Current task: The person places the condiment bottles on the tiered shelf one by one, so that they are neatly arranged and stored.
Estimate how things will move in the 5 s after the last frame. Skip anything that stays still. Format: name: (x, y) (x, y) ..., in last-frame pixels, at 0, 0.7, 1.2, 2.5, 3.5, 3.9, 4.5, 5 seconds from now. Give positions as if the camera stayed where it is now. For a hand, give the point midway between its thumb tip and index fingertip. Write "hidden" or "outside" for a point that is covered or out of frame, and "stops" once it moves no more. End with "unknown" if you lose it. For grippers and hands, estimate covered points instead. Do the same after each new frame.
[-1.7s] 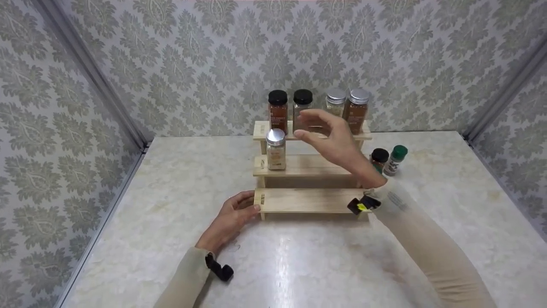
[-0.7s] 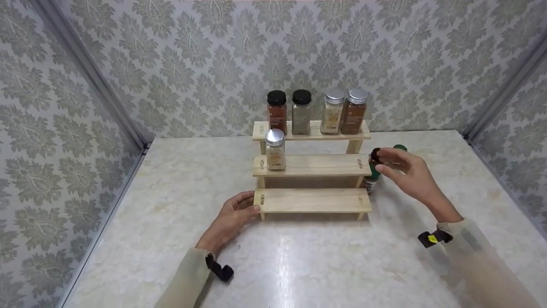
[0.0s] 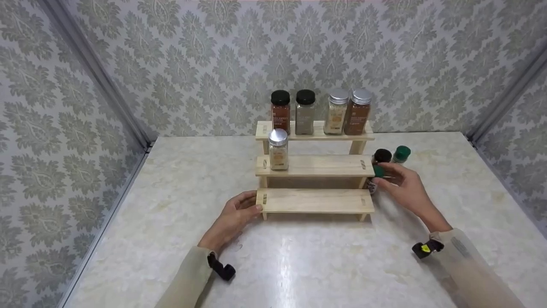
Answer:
green-capped bottle of red spice: (375, 180) (385, 171) (385, 152) (307, 145) (304, 151) stops
right hand: (370, 169) (384, 160) (384, 138) (303, 131) (306, 134) (341, 126) (383, 133) (380, 151)

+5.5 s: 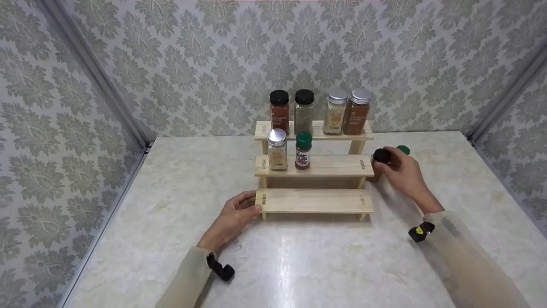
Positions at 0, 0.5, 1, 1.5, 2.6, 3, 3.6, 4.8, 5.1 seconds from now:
black-capped jar of brown spice: (378, 165) (381, 162) (391, 151) (379, 145) (335, 150) stops
right hand: (375, 153) (378, 150) (389, 136) (377, 129) (330, 135) (328, 136) (339, 127) (392, 131) (392, 143)

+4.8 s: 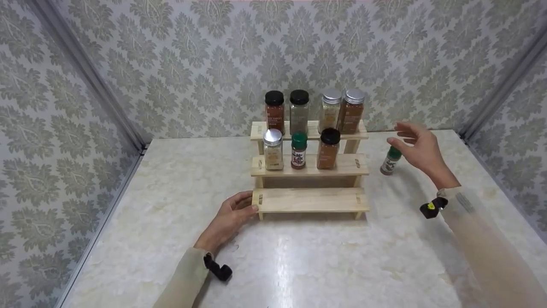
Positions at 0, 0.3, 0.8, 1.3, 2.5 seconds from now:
green-capped bottle of grey spice: (391, 160) (391, 160) (391, 160) (398, 149) (362, 147)
right hand: (386, 130) (387, 142) (387, 147) (395, 135) (358, 131)

